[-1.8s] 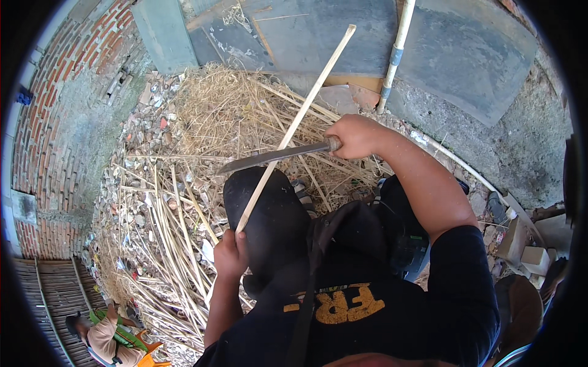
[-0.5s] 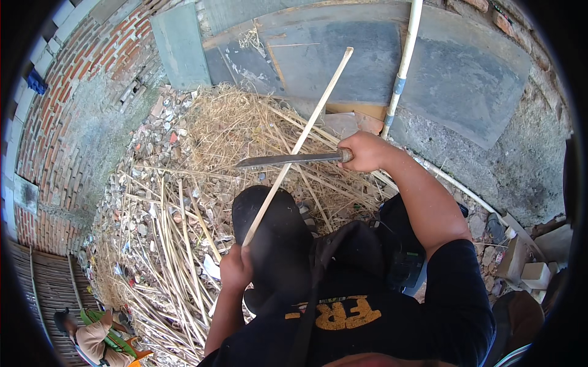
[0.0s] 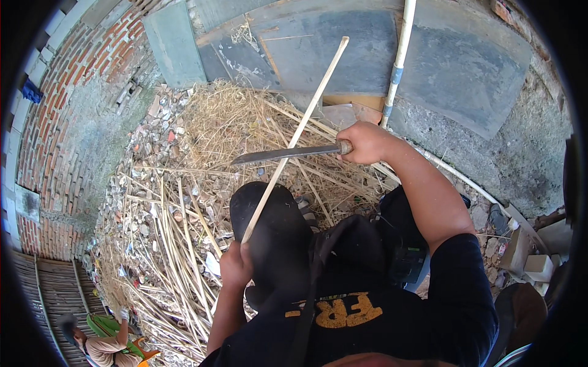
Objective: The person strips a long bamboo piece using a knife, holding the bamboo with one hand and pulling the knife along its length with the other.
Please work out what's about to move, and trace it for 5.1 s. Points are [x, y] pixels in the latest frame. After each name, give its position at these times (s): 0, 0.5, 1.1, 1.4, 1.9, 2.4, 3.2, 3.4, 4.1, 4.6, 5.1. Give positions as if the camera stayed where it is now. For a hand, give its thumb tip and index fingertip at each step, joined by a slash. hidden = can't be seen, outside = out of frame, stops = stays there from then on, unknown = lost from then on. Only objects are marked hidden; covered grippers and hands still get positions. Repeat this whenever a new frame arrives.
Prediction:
long bamboo strip: [294, 140] [291, 141] [292, 141] [291, 142] [290, 140] [289, 140] [289, 139] [289, 140] [288, 140] [292, 152] [303, 162]
long knife with wooden handle: [292, 152] [291, 151] [291, 151] [291, 151] [290, 151] [289, 151] [288, 151] [289, 151] [290, 149] [300, 131] [298, 134]
right hand: [342, 158]/[346, 147] [342, 159]/[343, 146] [341, 158]/[345, 146] [340, 158]/[344, 146] [340, 159]/[344, 147] [340, 161]/[339, 149] [339, 161]/[340, 151] [339, 161]/[339, 151] [342, 157]/[345, 147] [351, 146]/[348, 139] [351, 145]/[349, 139]

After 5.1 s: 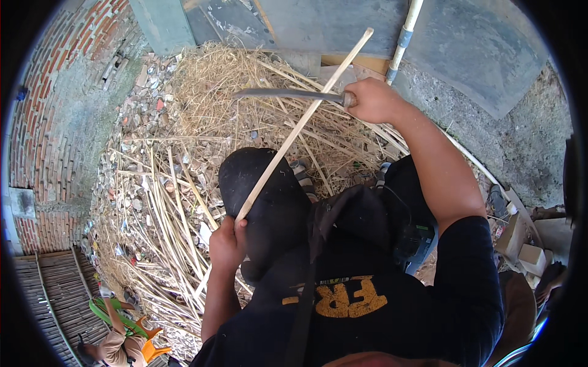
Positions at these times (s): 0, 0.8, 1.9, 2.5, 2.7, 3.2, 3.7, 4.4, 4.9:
long bamboo strip: [300, 124] [299, 114] [290, 103] [286, 98] [296, 98] [294, 103] [292, 107] stops
long knife with wooden handle: [295, 94] [316, 55] [316, 53] [310, 59] [320, 59] [319, 61] [320, 65] [311, 83] [296, 102]
right hand: [354, 107]/[352, 101] [364, 96]/[367, 88] [362, 92]/[365, 84] [363, 93]/[364, 79] [375, 91]/[374, 76] [372, 88]/[378, 75] [377, 93]/[379, 81] [366, 105]/[366, 91] [353, 114]/[351, 104]

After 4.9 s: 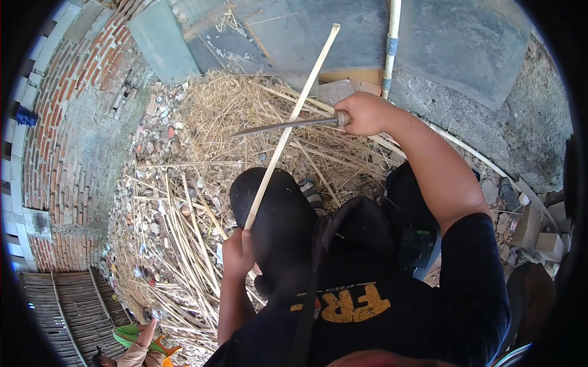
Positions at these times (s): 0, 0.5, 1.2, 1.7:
long bamboo strip: [288, 128] [282, 129] [298, 144] [298, 144]
long knife with wooden handle: [292, 124] [277, 140] [285, 153] [288, 119]
left hand: [248, 231]/[246, 242] [247, 229]/[246, 242] [254, 241]/[250, 251] [257, 239]/[250, 249]
right hand: [347, 129]/[344, 119] [335, 140]/[332, 132] [344, 139]/[338, 131] [341, 131]/[335, 123]

